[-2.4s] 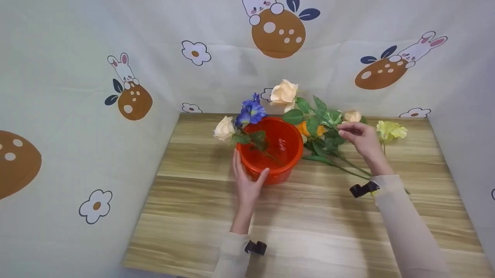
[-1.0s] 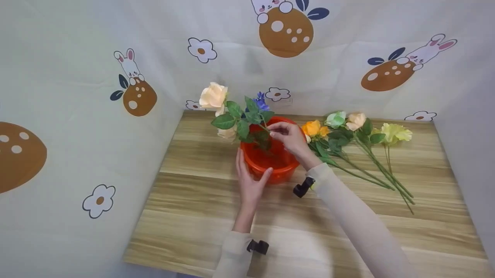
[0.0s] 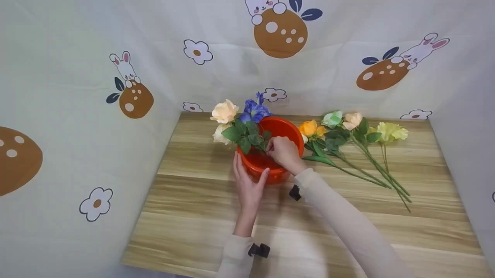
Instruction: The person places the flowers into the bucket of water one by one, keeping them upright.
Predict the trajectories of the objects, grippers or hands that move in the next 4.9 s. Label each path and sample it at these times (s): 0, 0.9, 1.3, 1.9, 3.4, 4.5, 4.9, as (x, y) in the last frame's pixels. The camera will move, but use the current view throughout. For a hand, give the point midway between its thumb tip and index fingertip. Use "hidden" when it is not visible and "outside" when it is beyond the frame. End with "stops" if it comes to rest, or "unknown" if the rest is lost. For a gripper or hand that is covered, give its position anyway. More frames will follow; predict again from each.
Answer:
white tulip: (304, 139) (304, 139) (304, 139) (304, 139) (304, 138) (312, 99) (303, 76)
right hand: (264, 154) (277, 143) (303, 140) (333, 152) (340, 172) (342, 151) (330, 136)

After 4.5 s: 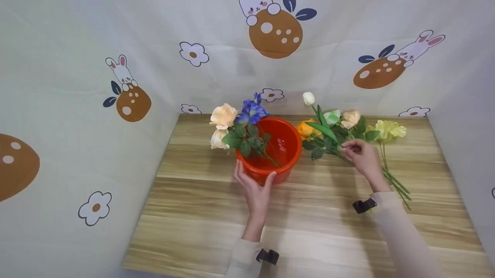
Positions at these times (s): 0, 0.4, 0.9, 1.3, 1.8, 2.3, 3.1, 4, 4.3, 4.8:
white tulip: (309, 99) (299, 76) (272, 50) (251, 42) (236, 53) (236, 82) (237, 100) (229, 104) stops
right hand: (341, 150) (327, 135) (299, 118) (277, 116) (266, 121) (266, 138) (268, 147) (268, 141) (280, 136) (304, 133)

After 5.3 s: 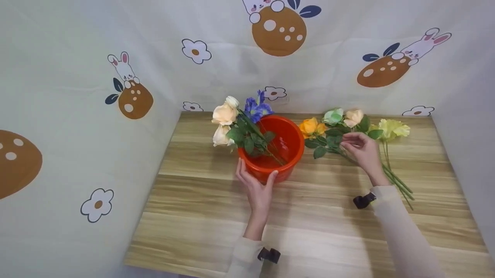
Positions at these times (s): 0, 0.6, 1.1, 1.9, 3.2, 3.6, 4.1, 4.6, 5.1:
orange rose: (310, 126) (310, 126) (310, 126) (311, 126) (309, 117) (313, 103) (306, 84) (271, 65) (223, 57)
right hand: (339, 142) (354, 156) (352, 161) (347, 163) (351, 156) (352, 148) (340, 139) (311, 123) (275, 117)

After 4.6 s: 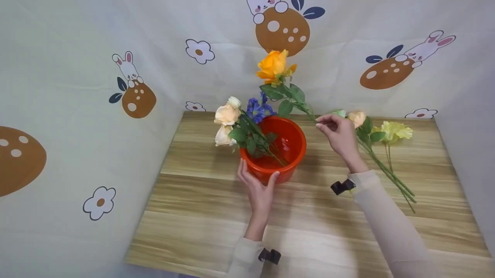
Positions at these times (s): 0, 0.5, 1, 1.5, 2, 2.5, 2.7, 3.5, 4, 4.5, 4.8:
orange rose: (274, 66) (226, 57) (221, 78) (233, 92) (237, 97) stops
pale green rose: (339, 114) (339, 114) (339, 114) (339, 114) (339, 114) (339, 114) (339, 114) (339, 114) (336, 119) (328, 121) (325, 114)
right hand: (313, 125) (277, 117) (267, 133) (269, 144) (272, 141) (302, 131) (317, 130) (370, 154) (377, 165) (375, 164) (372, 160)

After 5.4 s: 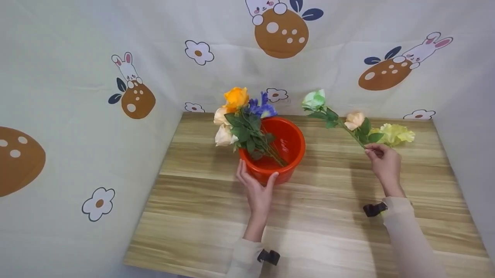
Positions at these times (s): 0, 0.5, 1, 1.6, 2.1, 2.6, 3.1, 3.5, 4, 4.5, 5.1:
pale green rose: (314, 100) (297, 79) (262, 59) (216, 55) (206, 65) (219, 87) (217, 108) stops
right hand: (363, 150) (344, 137) (314, 123) (278, 118) (265, 125) (267, 140) (267, 145) (288, 129) (335, 131) (365, 148) (370, 160)

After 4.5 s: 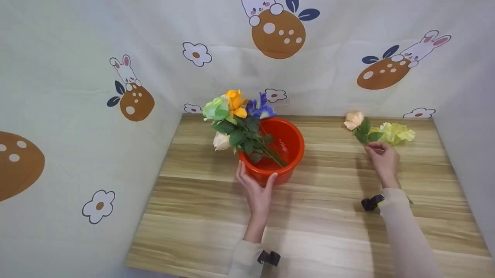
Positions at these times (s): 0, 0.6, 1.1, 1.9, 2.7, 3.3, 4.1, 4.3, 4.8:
small peach rose: (353, 120) (353, 120) (353, 121) (337, 104) (303, 80) (254, 60) (218, 76) (215, 68) (228, 84)
right hand: (365, 147) (370, 159) (368, 161) (362, 147) (335, 126) (295, 110) (264, 119) (261, 117) (264, 129)

